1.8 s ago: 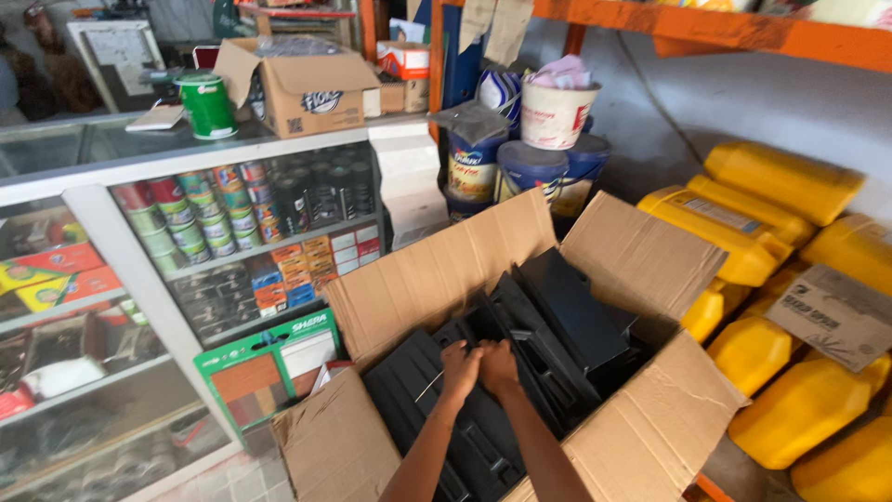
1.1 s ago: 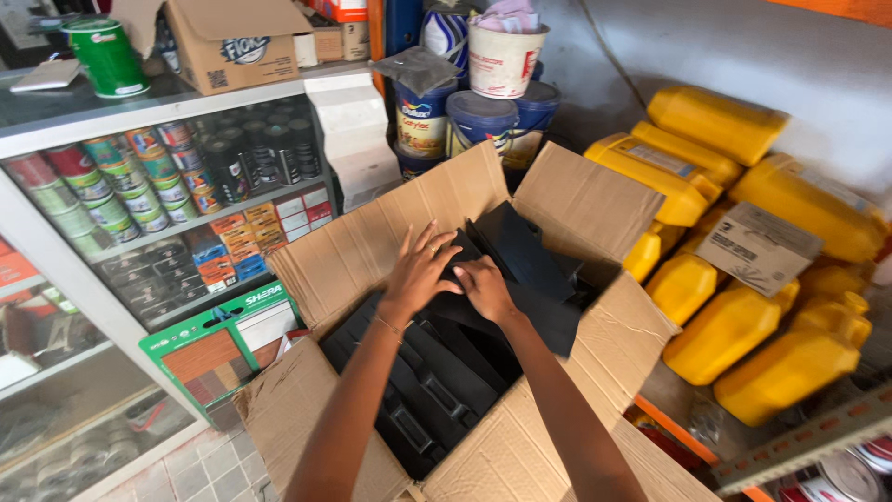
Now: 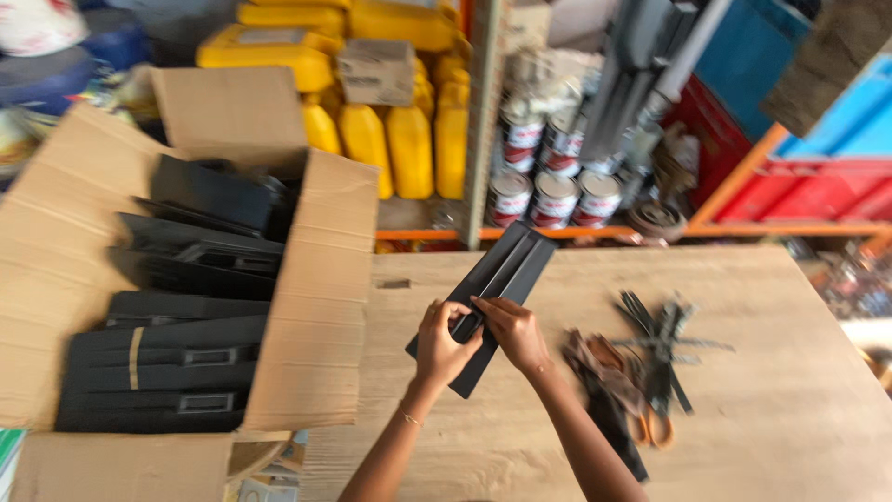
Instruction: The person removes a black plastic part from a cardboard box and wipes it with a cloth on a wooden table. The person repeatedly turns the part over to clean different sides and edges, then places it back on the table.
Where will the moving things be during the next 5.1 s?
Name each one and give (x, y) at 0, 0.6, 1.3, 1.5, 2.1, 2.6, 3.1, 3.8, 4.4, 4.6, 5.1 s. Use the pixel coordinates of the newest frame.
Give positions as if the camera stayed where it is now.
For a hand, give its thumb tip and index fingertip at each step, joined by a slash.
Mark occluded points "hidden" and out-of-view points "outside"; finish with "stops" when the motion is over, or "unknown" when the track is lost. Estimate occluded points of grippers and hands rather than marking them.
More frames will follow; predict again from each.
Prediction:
black plastic trowel: (482, 307) (507, 377) (509, 369) stops
brown and black cloth: (606, 393) (606, 393) (603, 388) (604, 386) (588, 392) (585, 401) (585, 396) (583, 398) (583, 420) (588, 424) (592, 427)
left hand: (480, 329)/(466, 311) (514, 398)/(496, 395) (515, 430)/(510, 373) (510, 435)/(515, 381) stops
right hand: (487, 315)/(471, 302) (512, 385)/(499, 377) (573, 353)/(587, 348) (568, 359)/(580, 357) (535, 413)/(523, 403) (530, 387)/(527, 387) (529, 401)/(519, 377) (549, 383)/(546, 382) (551, 386)/(546, 382) (526, 433)/(514, 416) (523, 446)/(513, 411)

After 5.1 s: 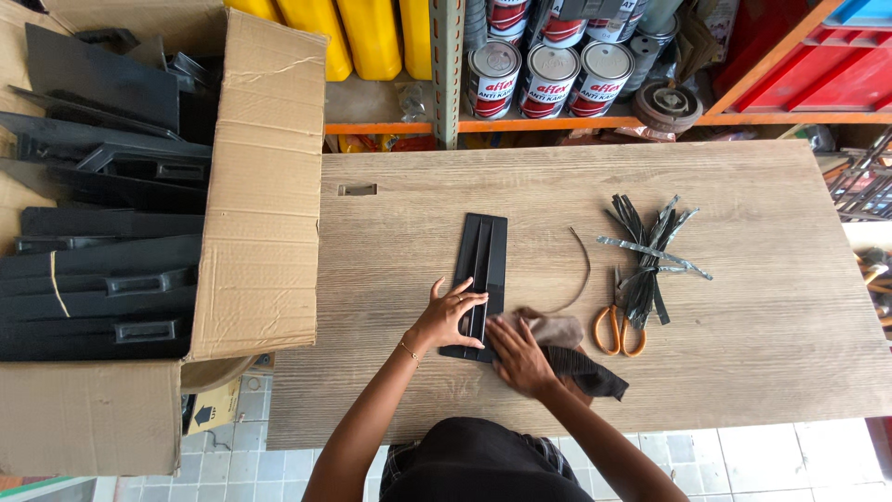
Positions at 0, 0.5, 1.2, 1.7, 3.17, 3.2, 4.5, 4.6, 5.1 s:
brown and black cloth: (560, 351) (551, 337) (554, 314) (549, 297) (546, 273) (547, 277) (561, 356) (560, 354) (546, 342)
right hand: (491, 362)/(483, 329) (487, 326)/(487, 294) (491, 299)/(495, 269) (497, 286)/(494, 255) (501, 274)/(492, 239) (502, 280)/(491, 246) (496, 372)/(487, 338) (500, 358)/(488, 328) (489, 337)/(485, 307)

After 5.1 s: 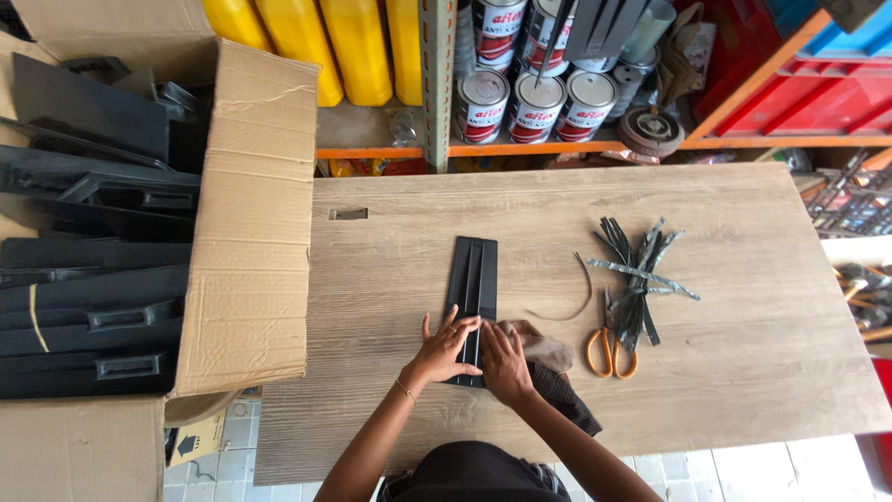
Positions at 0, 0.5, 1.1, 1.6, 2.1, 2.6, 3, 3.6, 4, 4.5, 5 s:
brown and black cloth: (541, 367) (535, 357) (538, 370) (554, 384) (545, 355) (546, 356) (534, 310) (533, 299) (544, 345) (552, 377) (539, 350)
right hand: (483, 362)/(478, 331) (493, 337)/(487, 304) (493, 373)/(479, 339) (495, 391)/(488, 351) (488, 344)/(483, 317) (485, 350)/(483, 324) (485, 300)/(483, 274) (485, 297)/(482, 263) (484, 353)/(479, 322) (494, 408)/(478, 374) (484, 345)/(473, 314)

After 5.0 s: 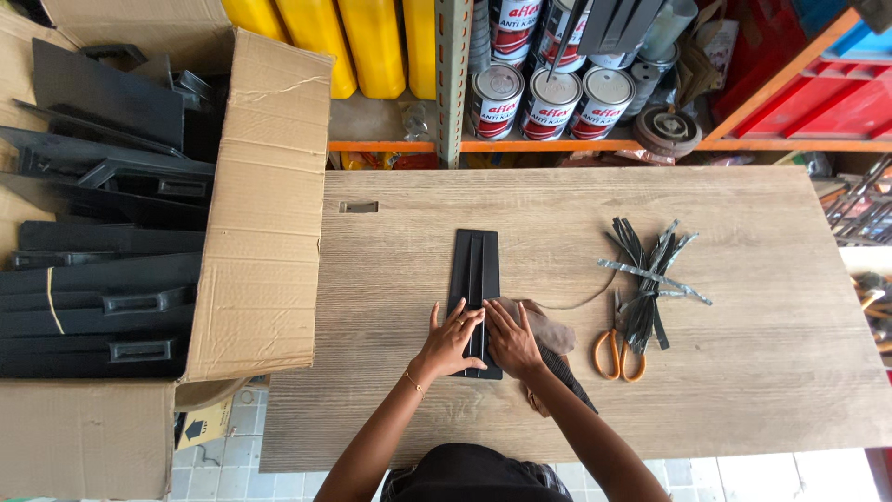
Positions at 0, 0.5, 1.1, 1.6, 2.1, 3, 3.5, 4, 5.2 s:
black plastic trowel: (474, 303) (473, 300) (472, 301) (475, 301) (476, 301) (488, 322) (481, 324) (484, 323) (471, 311)
brown and black cloth: (546, 349) (547, 345) (532, 293) (534, 290) (560, 363) (563, 349) (557, 324) (545, 351) (556, 319)
left hand: (485, 372)/(481, 319) (485, 371)/(482, 318) (483, 370)/(481, 318) (485, 370)/(483, 319) (486, 370)/(483, 319) (463, 382)/(484, 339) (450, 376)/(479, 335) (428, 366)/(470, 331) (479, 326)/(460, 292)
right hand: (491, 342)/(481, 310) (488, 344)/(483, 314) (490, 275)/(486, 247) (489, 284)/(485, 254) (497, 353)/(484, 338) (504, 312)/(500, 304) (523, 293)/(518, 267) (484, 349)/(477, 317) (496, 296)/(517, 272)

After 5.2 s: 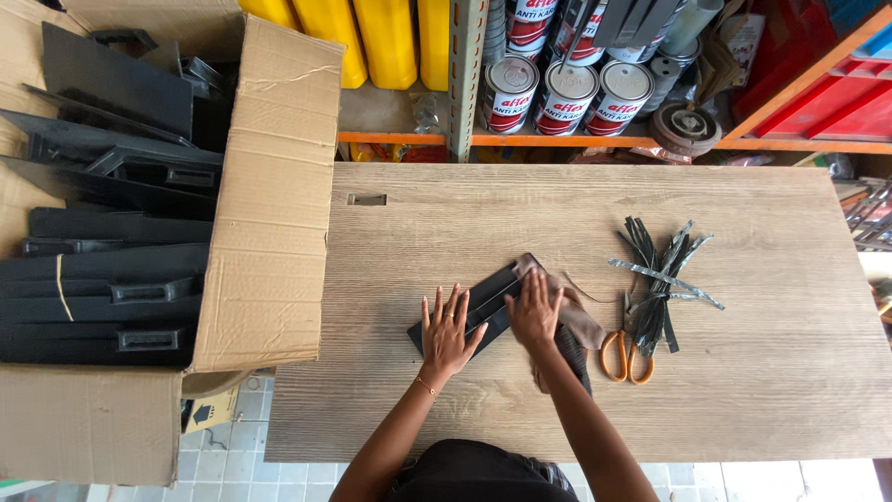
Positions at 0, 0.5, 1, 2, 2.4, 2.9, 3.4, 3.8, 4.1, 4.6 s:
brown and black cloth: (564, 321) (564, 319) (561, 332) (549, 330) (561, 328) (543, 326) (560, 329) (572, 333) (552, 329) (592, 346)
left hand: (487, 326)/(467, 292) (475, 318)/(471, 293) (475, 319)/(475, 296) (473, 316)/(480, 301) (471, 313)/(480, 298) (477, 311)/(454, 272) (475, 313)/(455, 276) (474, 314)/(455, 277) (473, 315)/(456, 279) (470, 318)/(474, 281)
right hand: (504, 295)/(525, 272) (509, 295)/(529, 269) (500, 312)/(511, 282) (485, 306)/(491, 279) (518, 298)/(527, 271) (481, 319)/(472, 297) (496, 305)/(501, 281) (531, 302)/(538, 276) (488, 308)/(486, 283) (547, 318)/(537, 306)

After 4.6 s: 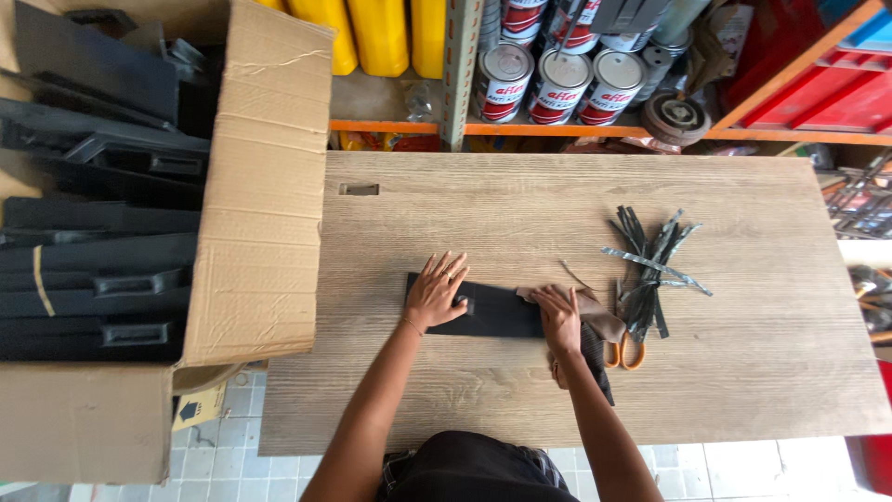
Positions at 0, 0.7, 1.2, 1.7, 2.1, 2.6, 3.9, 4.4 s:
black plastic trowel: (482, 310) (463, 336) (472, 322) (463, 320) stops
brown and black cloth: (584, 332) (553, 341) (537, 314) (548, 316) (544, 314) (532, 299) (530, 303) (538, 283)
left hand: (464, 306)/(468, 269) (473, 298)/(435, 265) (496, 294)/(476, 238) (481, 303)/(480, 240) (484, 302)/(479, 236) (483, 302)/(478, 243) stops
right hand: (540, 305)/(529, 294) (490, 342)/(478, 331) (484, 296)/(475, 265) (495, 320)/(477, 294) (500, 299)/(487, 268) (478, 294)/(469, 268) (484, 330)/(471, 303) (485, 280)/(485, 249)

